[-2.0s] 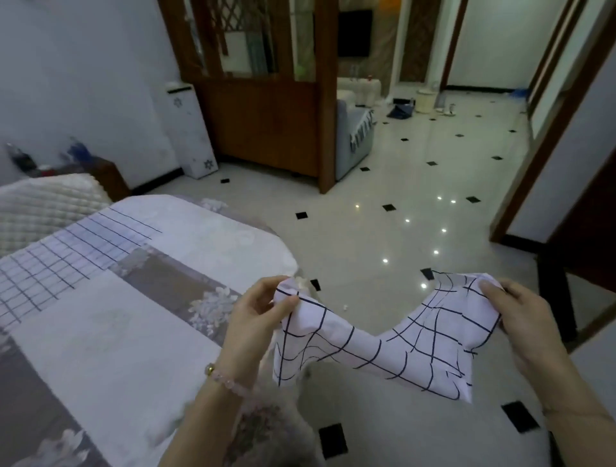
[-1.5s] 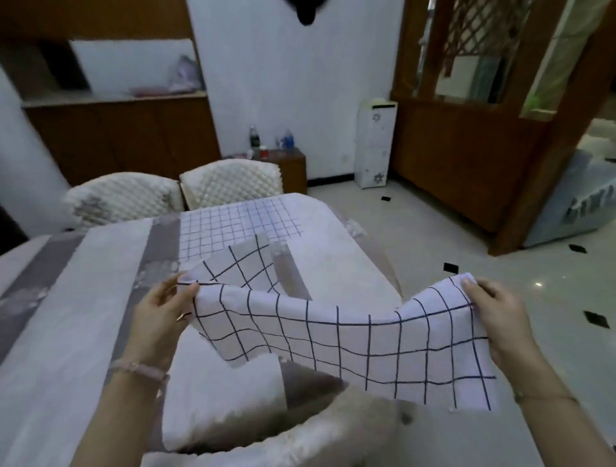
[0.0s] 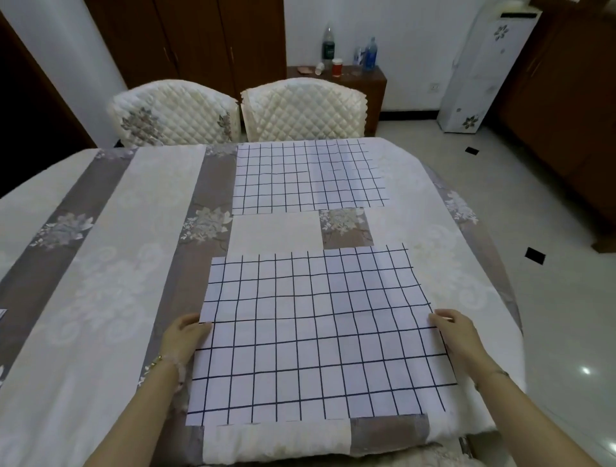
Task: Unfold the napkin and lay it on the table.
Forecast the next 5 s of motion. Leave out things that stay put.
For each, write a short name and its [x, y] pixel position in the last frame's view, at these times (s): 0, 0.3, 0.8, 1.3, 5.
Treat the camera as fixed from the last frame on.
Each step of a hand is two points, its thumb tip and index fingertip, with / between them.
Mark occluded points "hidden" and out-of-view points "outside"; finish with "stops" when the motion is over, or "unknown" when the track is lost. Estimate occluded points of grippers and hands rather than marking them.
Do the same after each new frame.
left hand: [211, 327]/[203, 319] [197, 376]/[191, 363] [292, 385]/[296, 369] [288, 394]/[295, 382] unknown
right hand: [430, 315]/[430, 313] [443, 353]/[444, 340] [362, 355]/[356, 340] [378, 321]/[377, 304] unknown

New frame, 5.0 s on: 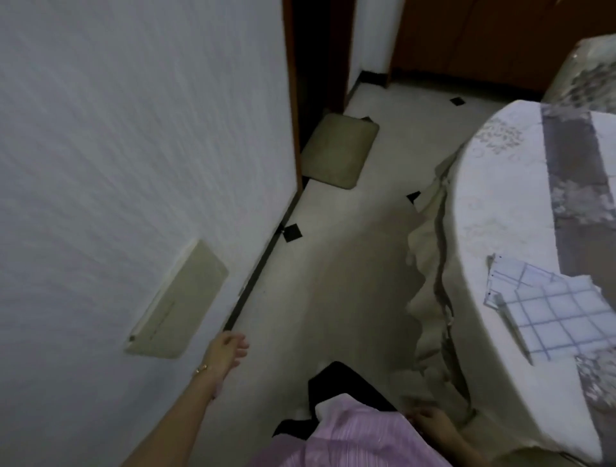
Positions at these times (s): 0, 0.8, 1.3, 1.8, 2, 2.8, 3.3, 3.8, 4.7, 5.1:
white napkin with black grid: [563, 319] [563, 319] [563, 319] [563, 319] [565, 324] [578, 180] [552, 170] [538, 186] [522, 191] [526, 177]

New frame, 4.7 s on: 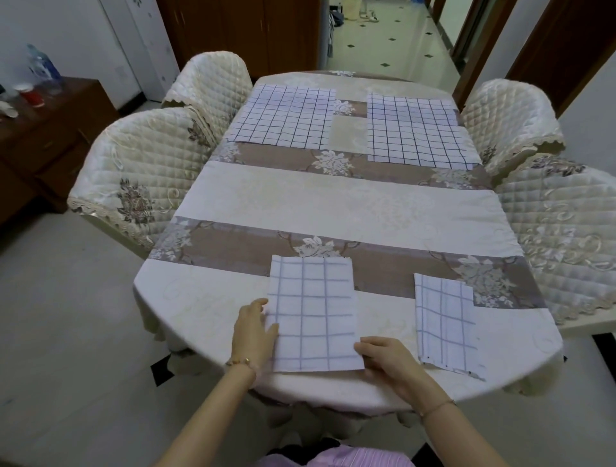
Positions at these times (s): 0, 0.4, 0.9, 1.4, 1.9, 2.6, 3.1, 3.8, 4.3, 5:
white napkin with black grid: [314, 312] [308, 311] [311, 312] [289, 299] [286, 303] [291, 311] [296, 302] [310, 304] [273, 300] [269, 312]
left hand: [274, 323]/[267, 300] [332, 360]/[330, 351] [292, 325]/[295, 333] [201, 327]/[204, 320] [294, 346]/[286, 354] [243, 329]/[242, 323] [320, 332]/[313, 311] [267, 292]/[269, 297] [170, 328]/[178, 322] [153, 336]/[156, 331]
right hand: [354, 347]/[348, 355] [344, 348]/[357, 364] [344, 349]/[346, 360] [370, 344]/[362, 349] [344, 371]/[351, 380] [346, 323]/[354, 338] [340, 332]/[348, 345] [361, 311]/[354, 316] [387, 315]/[381, 320] [378, 305]/[384, 319]

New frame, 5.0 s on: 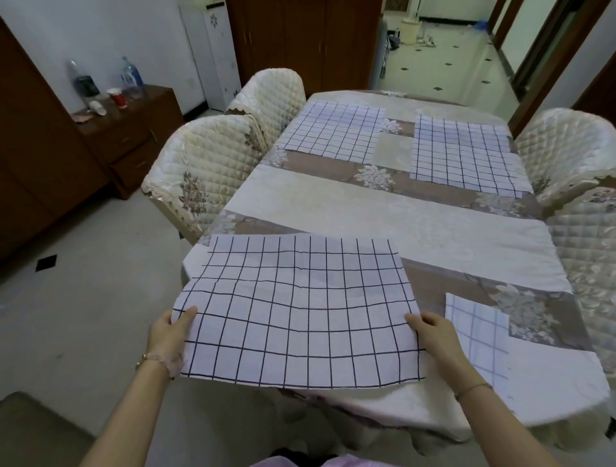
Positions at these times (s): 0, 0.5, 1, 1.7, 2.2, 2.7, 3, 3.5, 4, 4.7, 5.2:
white napkin with black grid: [298, 306] [185, 345] [1, 405] outside [52, 130] [177, 72] [232, 117] [263, 180] [275, 194] stops
left hand: [196, 309]/[199, 305] [37, 391]/[44, 396] outside outside unknown
right hand: [405, 315]/[409, 331] [299, 291]/[313, 307] [130, 323]/[139, 334] [89, 222]/[89, 228] [112, 92]/[107, 95] [202, 68]/[198, 71] [231, 139]/[232, 140] [237, 240]/[225, 238] [218, 257]/[232, 268] [252, 218]/[267, 222] [263, 230]/[281, 239]

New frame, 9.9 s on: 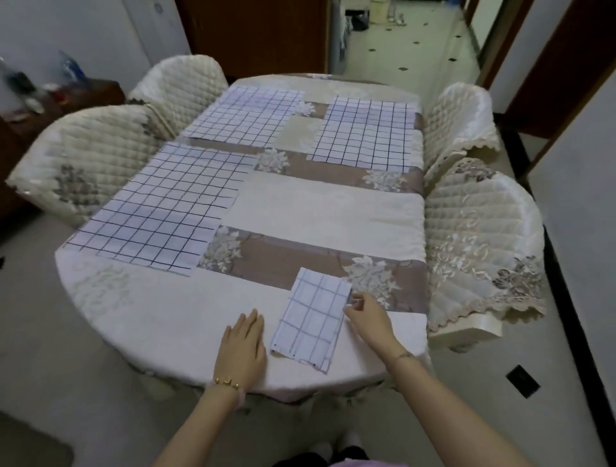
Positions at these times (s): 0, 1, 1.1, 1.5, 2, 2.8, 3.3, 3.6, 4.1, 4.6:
white napkin with black grid: [312, 317] [309, 300] [312, 299] [343, 286] [323, 316] [311, 336] [329, 328] [322, 323] [318, 321] [313, 312]
left hand: [260, 340]/[260, 332] [356, 304]/[346, 282] [357, 306]/[346, 285] [343, 291]/[344, 290] [329, 286]/[340, 289] [245, 289]/[250, 297] [280, 371]/[276, 370] [283, 331]/[279, 335] [299, 307]/[294, 319] [251, 295]/[250, 299]
right hand: [346, 306]/[349, 299] [345, 293]/[336, 294] [348, 290]/[339, 295] [342, 285]/[335, 297] [334, 282]/[334, 287] [357, 279]/[352, 282] [368, 281]/[366, 282] [327, 297]/[325, 287] [296, 328]/[298, 305] [350, 283]/[345, 281]

